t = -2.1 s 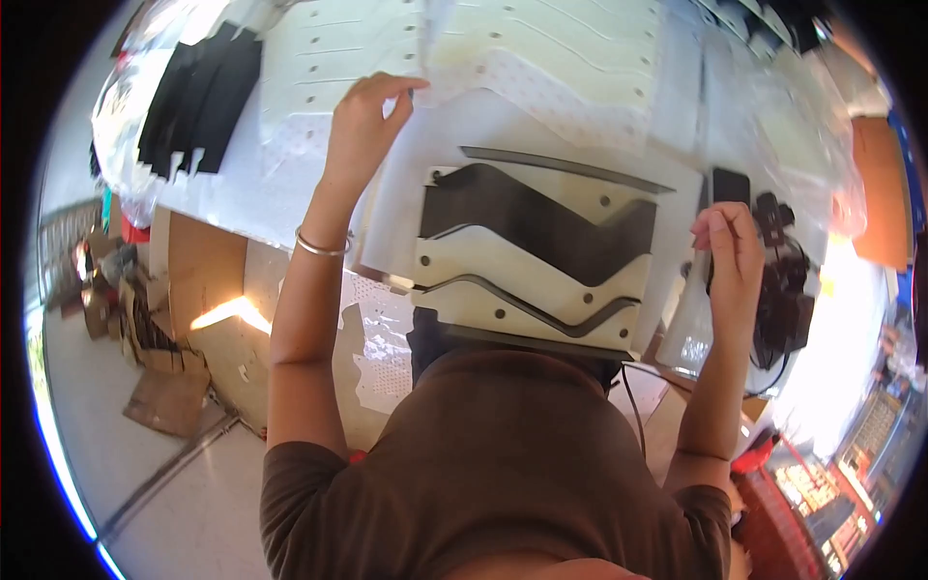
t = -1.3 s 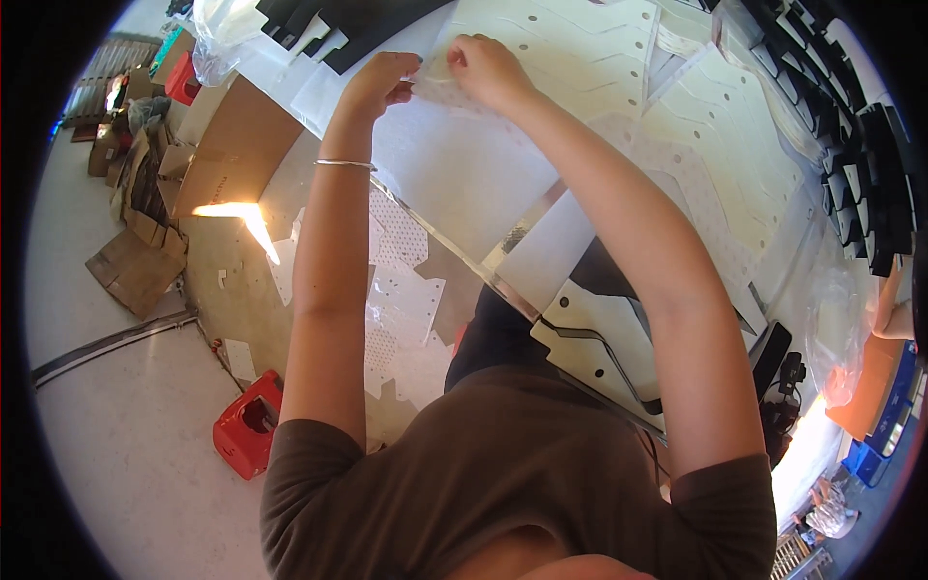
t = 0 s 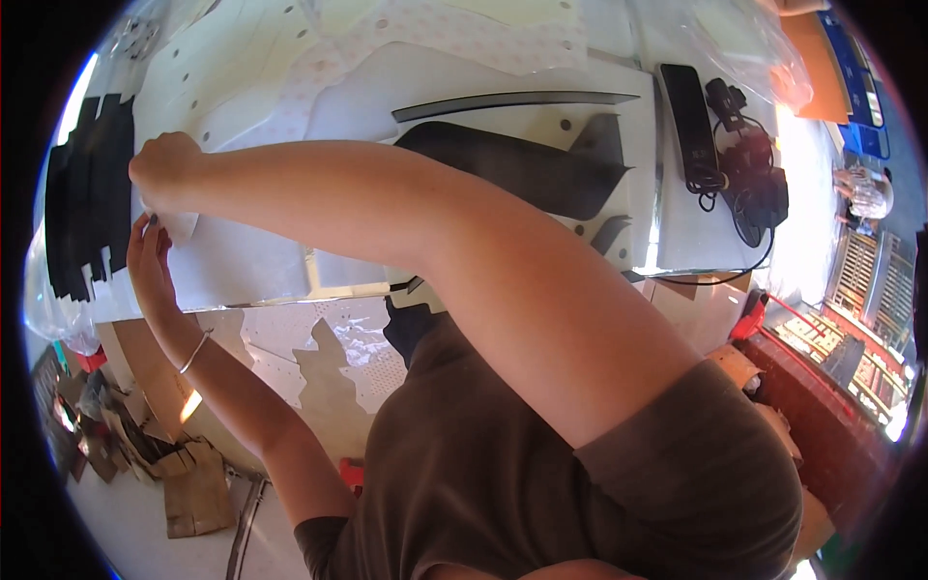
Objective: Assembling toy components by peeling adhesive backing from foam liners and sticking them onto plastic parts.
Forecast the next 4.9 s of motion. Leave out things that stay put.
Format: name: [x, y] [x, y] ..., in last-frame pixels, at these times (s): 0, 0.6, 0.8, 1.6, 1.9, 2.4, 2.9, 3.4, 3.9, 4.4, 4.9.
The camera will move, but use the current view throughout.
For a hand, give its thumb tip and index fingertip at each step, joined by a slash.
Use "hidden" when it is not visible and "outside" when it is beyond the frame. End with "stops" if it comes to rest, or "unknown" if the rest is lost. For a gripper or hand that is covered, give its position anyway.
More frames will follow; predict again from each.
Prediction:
cream zigzag foam liner: [232, 99] [250, 91] [242, 95] [623, 131] [408, 195] [486, 222] [517, 233] [512, 226] [514, 224] [517, 223] [522, 222]
left hand: [154, 225]/[152, 213] [170, 223]/[169, 217] [187, 188]/[165, 169] [608, 169]/[561, 147] [453, 189]/[456, 137] [557, 234]/[556, 181] [533, 232]/[526, 214] [525, 233]/[515, 219] [543, 229]/[527, 211] [517, 248]/[508, 224] [526, 244]/[512, 226]
right hand: [149, 202]/[151, 180] outside [176, 61]/[190, 66] unknown

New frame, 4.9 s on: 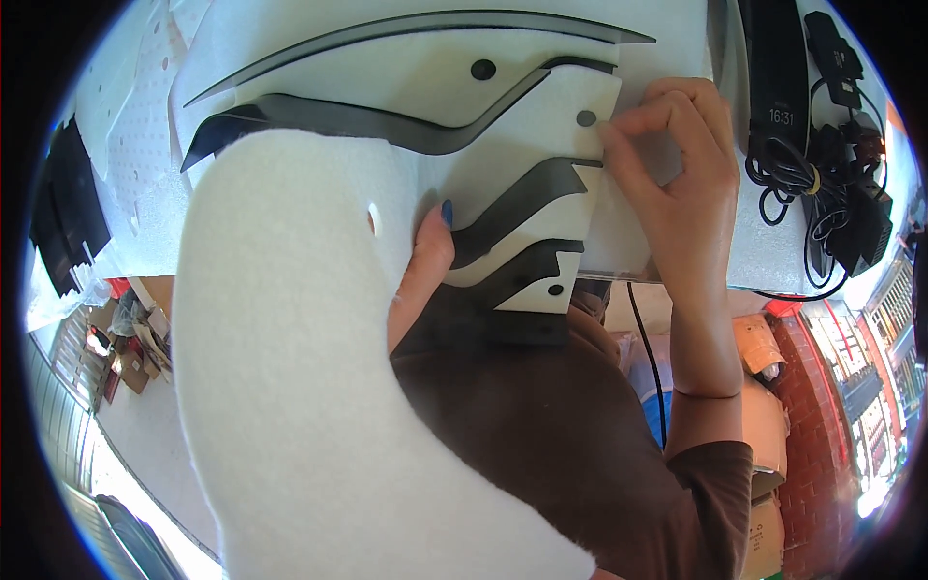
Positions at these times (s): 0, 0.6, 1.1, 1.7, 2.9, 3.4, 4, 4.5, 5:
cream zigzag foam liner: [394, 200] [394, 210] [398, 218] [403, 221] [401, 208] [408, 205] stops
left hand: [422, 223]/[406, 191] [426, 217]/[393, 174] [424, 233]/[417, 184] [417, 231]/[412, 184] [418, 220]/[385, 166] [443, 205]/[393, 151] [421, 219]/[373, 165] [424, 231]/[399, 179] [433, 222]/[406, 189]
right hand: [613, 140]/[632, 136] [622, 123]/[634, 115] [606, 178]/[626, 162] [634, 143]/[657, 134] [635, 144]/[649, 138] [626, 130]/[644, 123] [622, 122]/[644, 115] [578, 196]/[559, 155] [542, 227]/[552, 139]

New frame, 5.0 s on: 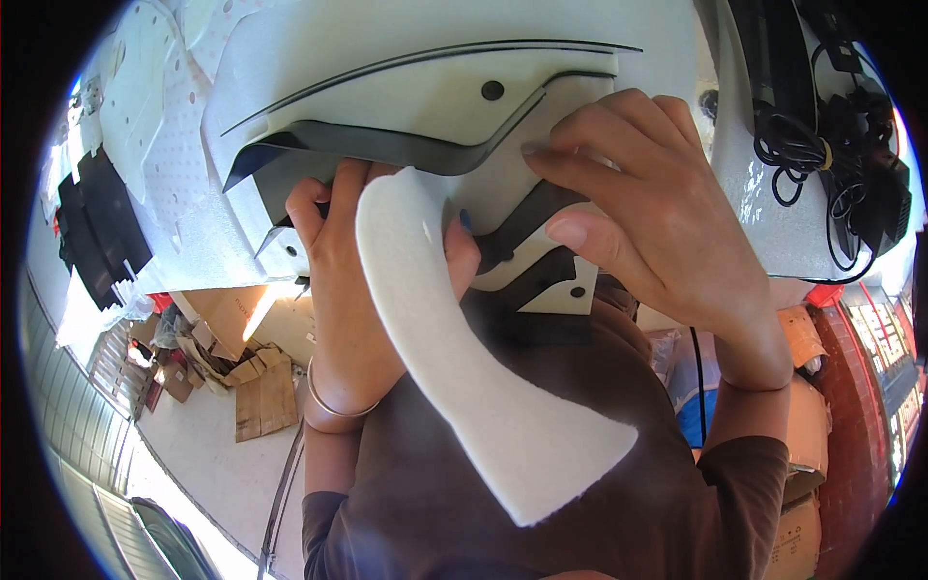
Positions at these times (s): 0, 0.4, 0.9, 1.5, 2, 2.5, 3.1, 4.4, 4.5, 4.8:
cream zigzag foam liner: [423, 210] [385, 213] [344, 204] [332, 170] [335, 167] [360, 170] [292, 173] [292, 173] [292, 173] [413, 149]
black finned plastic part: [476, 196] [476, 196] [476, 196] [476, 196] [476, 196] [476, 196] [476, 196] [476, 196] [476, 196] [468, 166]
left hand: [455, 228]/[428, 199] [411, 241]/[353, 201] [237, 246]/[224, 229] [265, 203]/[267, 211] [276, 197]/[270, 217] [279, 195]/[264, 213] [288, 237]/[293, 214] [327, 222]/[274, 178] [319, 223]/[274, 171] [320, 245]/[299, 216]
right hand: [551, 226]/[558, 142] [515, 259]/[500, 172] [513, 274]/[482, 199] [424, 221]/[365, 180] [390, 229]/[374, 177] [391, 243]/[396, 185] [309, 236]/[316, 182] [320, 229]/[331, 172] [466, 153]/[441, 117] [593, 125]/[562, 101]

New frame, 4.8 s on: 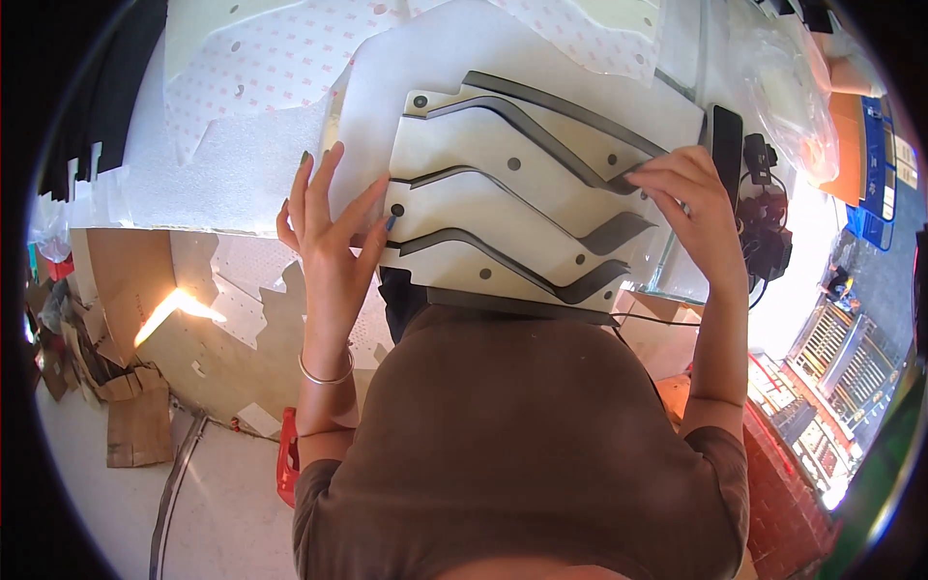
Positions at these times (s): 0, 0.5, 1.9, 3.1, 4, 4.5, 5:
cream zigzag foam liner: [522, 173] [529, 113] hidden hidden hidden hidden hidden
black finned plastic part: [515, 203] [531, 153] hidden hidden hidden hidden hidden
black finned plastic part: hidden hidden [427, 106] [549, 203] stops
cream wavy foam liner: hidden outside hidden outside [732, 18] [724, 64] [699, 150]
left hand: [380, 223]/[384, 185] [276, 225]/[263, 181] [401, 306]/[397, 293] [394, 43]/outside [442, 23]/outside [755, 41]/[757, 68] [710, 148]/[733, 121]
right hand: [648, 195]/[640, 180] [666, 161]/[672, 160] unknown

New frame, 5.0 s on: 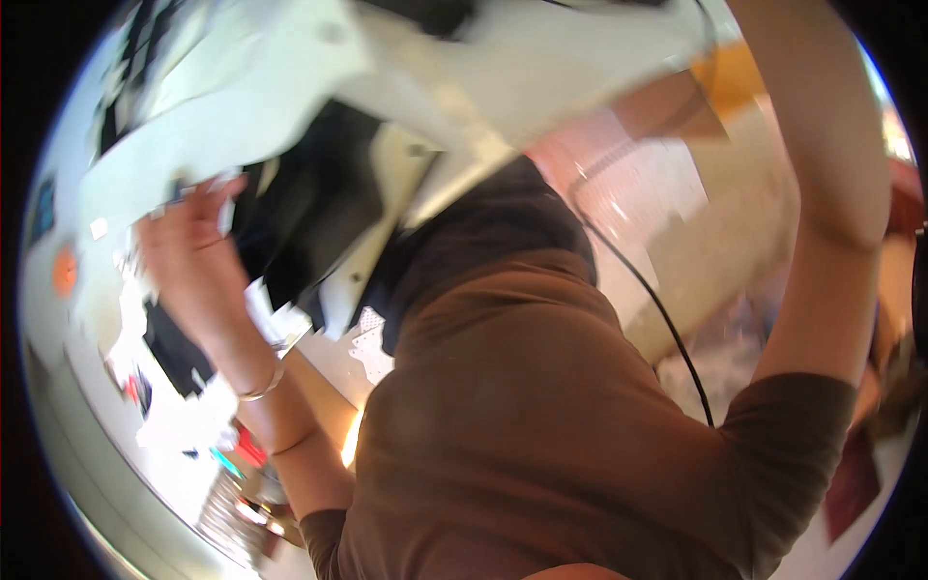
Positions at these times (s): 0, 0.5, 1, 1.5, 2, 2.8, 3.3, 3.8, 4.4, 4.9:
black finned plastic part: [322, 210] [322, 210] [322, 210] [322, 210] [322, 210] [349, 211] [385, 219] stops
cream wavy foam liner: [254, 109] [213, 229] [253, 220] [262, 231] [170, 372] [221, 313] [250, 226] [292, 219] stops
left hand: [171, 206]/[164, 173] [225, 274]/[219, 259] [282, 242]/[265, 229] [291, 287]/[266, 274] [205, 435]/[183, 410] [216, 409]/[194, 389] [267, 265]/[250, 237] [322, 238]/[299, 227] [332, 246]/[305, 234] [334, 242]/[304, 233]

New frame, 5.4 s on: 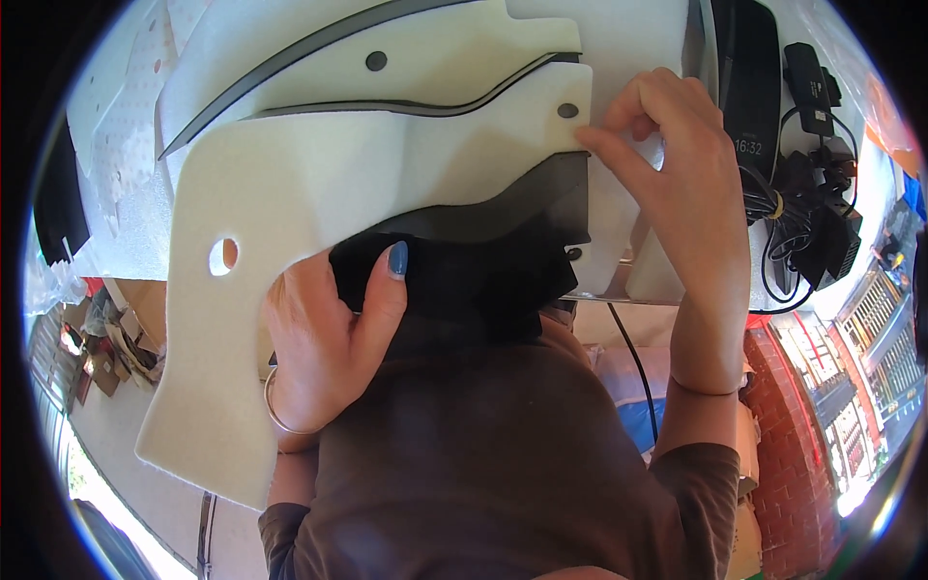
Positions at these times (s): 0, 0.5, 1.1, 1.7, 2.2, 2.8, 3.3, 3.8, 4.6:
cream wavy foam liner: [355, 167] [359, 162] [382, 157] [323, 146] [294, 158] [306, 150] [281, 152] [270, 162] [265, 165]
left hand: [397, 260]/[348, 226] [406, 264]/[351, 212] [414, 233]/[348, 181] [360, 224]/[282, 174] [217, 238]/[211, 234] [238, 231]/[230, 237] [261, 221]/[243, 238] [264, 222]/[243, 236] [272, 283]/[271, 241]
right hand: [597, 130]/[628, 127] [578, 87]/[604, 91] [610, 110]/[602, 93] [482, 200]/[477, 168] [436, 196]/[450, 174] [446, 191]/[448, 165] [336, 184]/[301, 171] [333, 162]/[290, 161] [285, 253]/[299, 155]

